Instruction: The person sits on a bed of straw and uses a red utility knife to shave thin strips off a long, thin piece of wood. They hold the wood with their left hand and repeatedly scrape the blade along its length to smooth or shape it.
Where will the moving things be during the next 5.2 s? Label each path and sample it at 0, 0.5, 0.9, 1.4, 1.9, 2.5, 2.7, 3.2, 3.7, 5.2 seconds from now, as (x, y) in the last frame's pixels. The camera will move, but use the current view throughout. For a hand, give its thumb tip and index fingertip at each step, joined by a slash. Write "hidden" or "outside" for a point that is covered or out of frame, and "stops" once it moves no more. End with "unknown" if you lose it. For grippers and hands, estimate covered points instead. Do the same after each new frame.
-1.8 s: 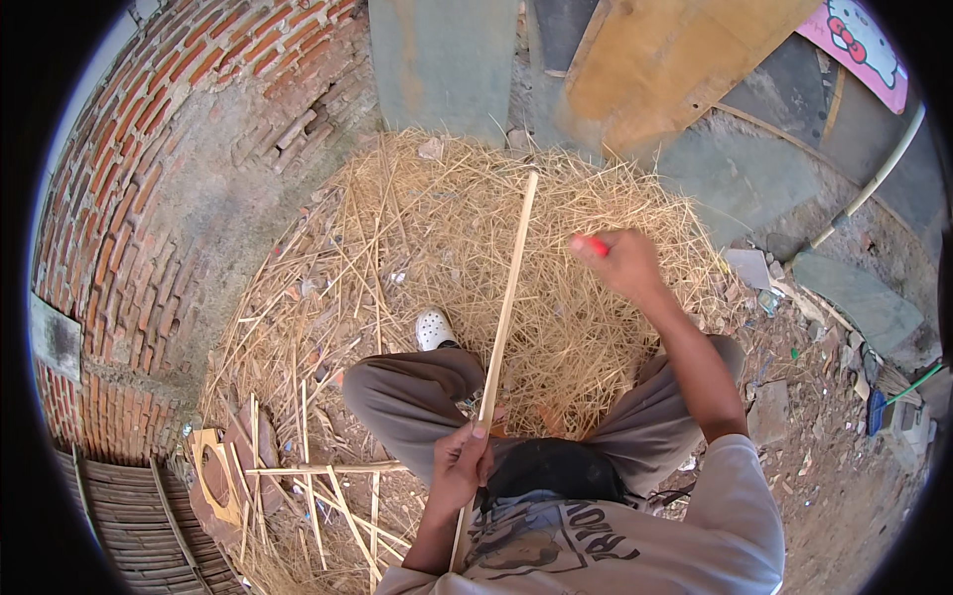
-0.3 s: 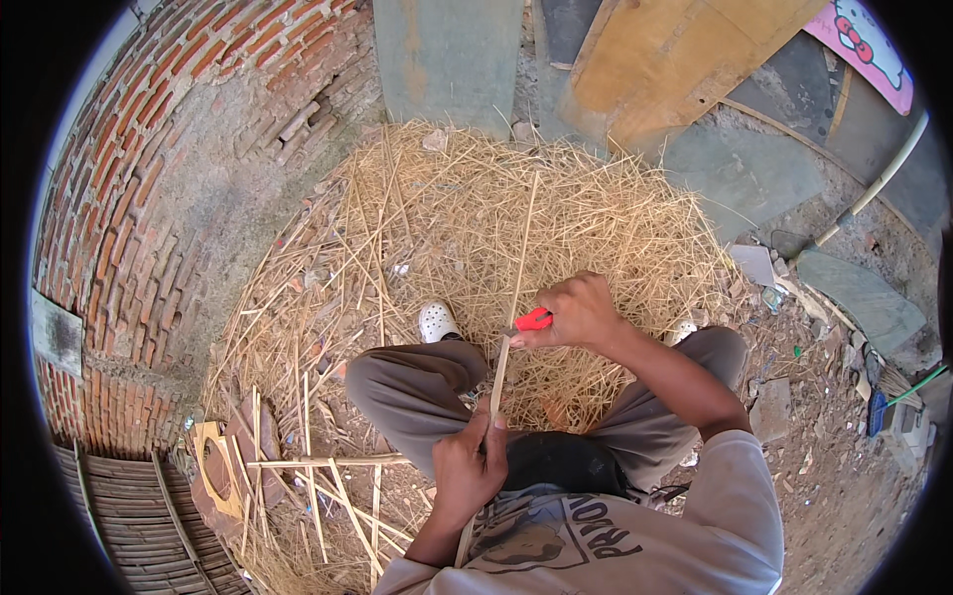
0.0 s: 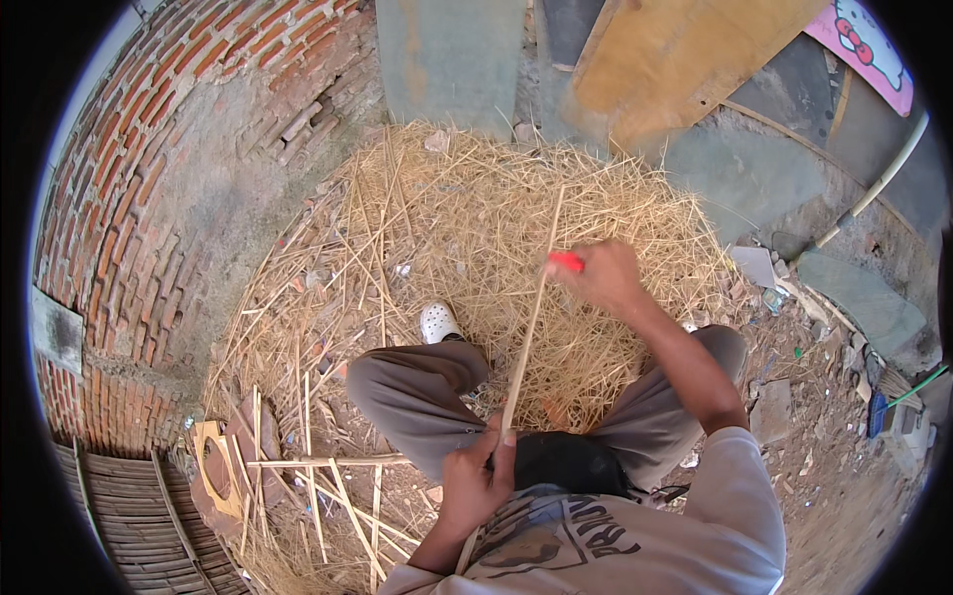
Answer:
long thin wooden strip: (520, 372) (502, 362) (529, 377) (504, 356) (512, 355) (536, 377) (513, 368) (512, 367) (534, 383) (570, 394)
red utility knife: (567, 262) (545, 295) (594, 221) (559, 306) (544, 311) (587, 234) (550, 298) (542, 309) (608, 209) hidden
left hand: (506, 439)/(503, 416) (499, 420)/(490, 398) (514, 448)/(513, 427) (492, 429)/(506, 407) (501, 421)/(515, 404) (515, 440)/(527, 422) (503, 431)/(518, 415) (505, 427)/(516, 411) (516, 448)/(526, 429) (519, 463)/(540, 455)
right hand: (543, 278)/(583, 278) (523, 320)/(562, 296) (572, 220)/(607, 233) (535, 320)/(575, 307) (525, 341)/(568, 310) (551, 253)/(590, 257) (529, 313)/(570, 299) (522, 331)/(563, 305) (581, 216)/(616, 224) (640, 176)/(649, 219)

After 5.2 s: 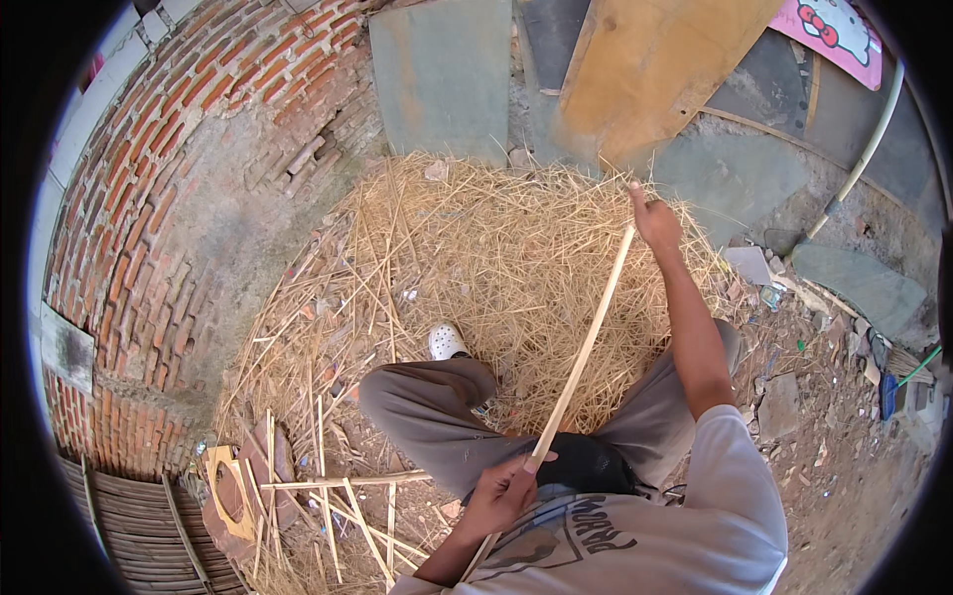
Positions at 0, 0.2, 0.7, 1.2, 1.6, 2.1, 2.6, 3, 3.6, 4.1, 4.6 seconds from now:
long thin wooden strip: (569, 390) (495, 383) (505, 367) (527, 385) (514, 396) (513, 369) (510, 358) (511, 358) (525, 375) (514, 389) (514, 373)
red utility knife: hidden hidden (536, 345) (566, 273) (556, 299) (540, 335) (544, 340) (544, 328) (579, 244) (595, 230) (550, 317)
left hand: (524, 457)/(544, 450) (491, 433)/(511, 424) (501, 422)/(511, 408) (522, 449)/(518, 428) (508, 453)/(522, 438) (505, 416)/(518, 403) (497, 409)/(517, 406) (501, 412)/(520, 410) (513, 434)/(528, 427) (504, 440)/(519, 436) (509, 421)/(520, 416)
right hand: (623, 188)/(636, 228) (581, 242)/(605, 271) (516, 371)/(551, 344) (542, 293)/(580, 294) (593, 209)/(619, 246) (520, 358)/(561, 338) (524, 361)/(565, 338) (529, 353)/(568, 322) (557, 258)/(595, 251) (574, 225)/(602, 253) (529, 346)/(568, 323)

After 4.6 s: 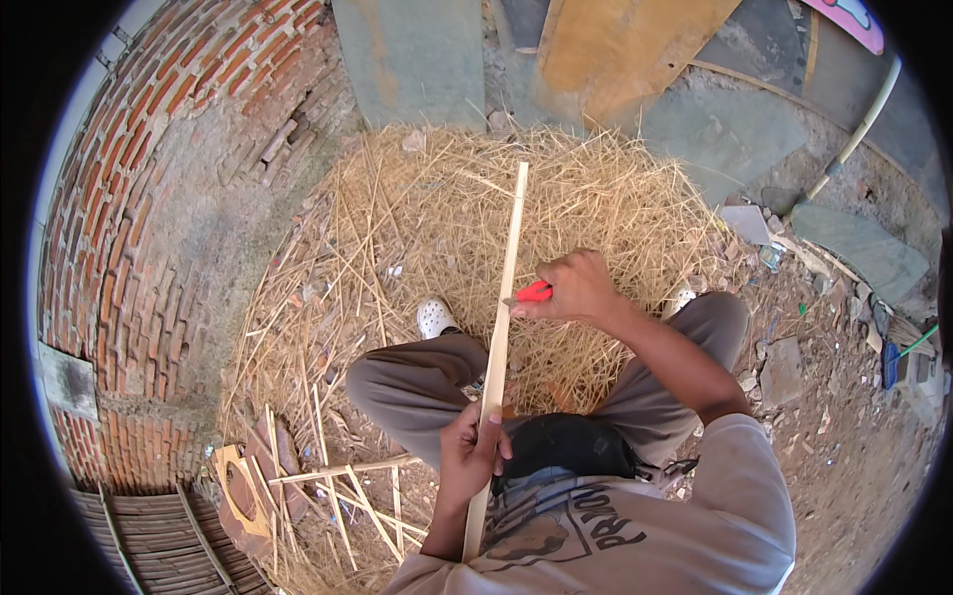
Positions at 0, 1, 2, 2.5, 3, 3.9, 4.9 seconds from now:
long thin wooden strip: (497, 357) (490, 368) (509, 377) (489, 378) (486, 365) (495, 370) (507, 362)
red utility knife: (535, 292) (573, 220) (568, 210) (576, 203) (523, 316) (530, 301) (573, 198)
left hand: (495, 410)/(507, 403) (489, 424)/(503, 416) (502, 436)/(513, 433) (492, 436)/(503, 434) (488, 423)/(498, 420) (490, 421)/(508, 422) (497, 430)/(513, 430)
right hand: (513, 325)/(555, 296) (547, 222)/(582, 243) (545, 221)/(586, 217) (551, 205)/(587, 225) (504, 343)/(543, 312) (510, 327)/(549, 297) (551, 196)/(584, 215)

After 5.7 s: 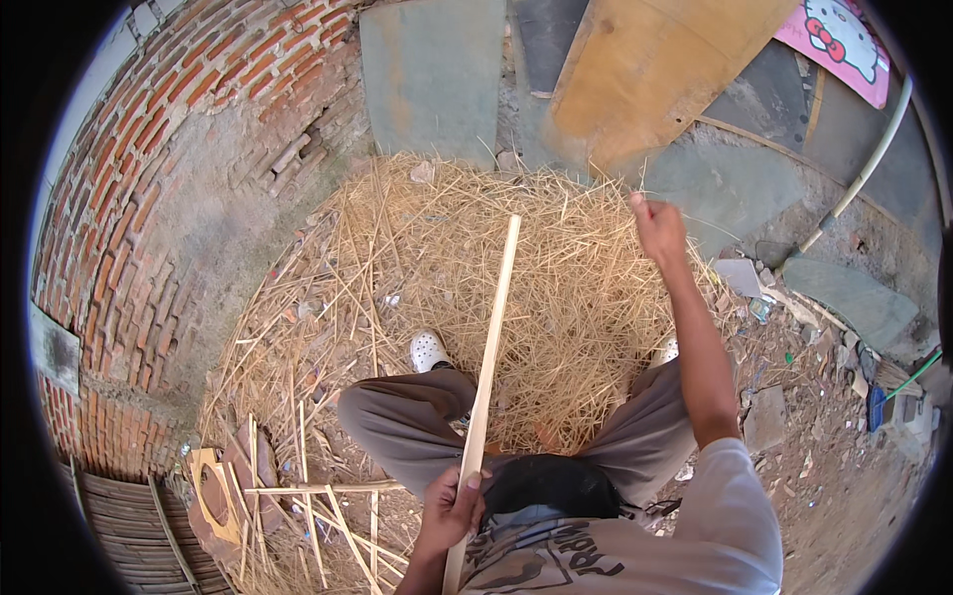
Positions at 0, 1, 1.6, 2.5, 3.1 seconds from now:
long thin wooden strip: (482, 396) (496, 377) (507, 374) (516, 391) (515, 388)
red utility knife: hidden (541, 305) (538, 337) (556, 278) (616, 238)
left hand: (480, 478)/(493, 477) (499, 452)/(506, 434) (506, 440)/(514, 421) (513, 457)/(519, 437) (511, 460)/(519, 441)
right hand: (623, 197)/(640, 233) (523, 312)/(564, 303) (514, 364)/(557, 339) (531, 303)/(575, 287) (590, 232)/(615, 261)

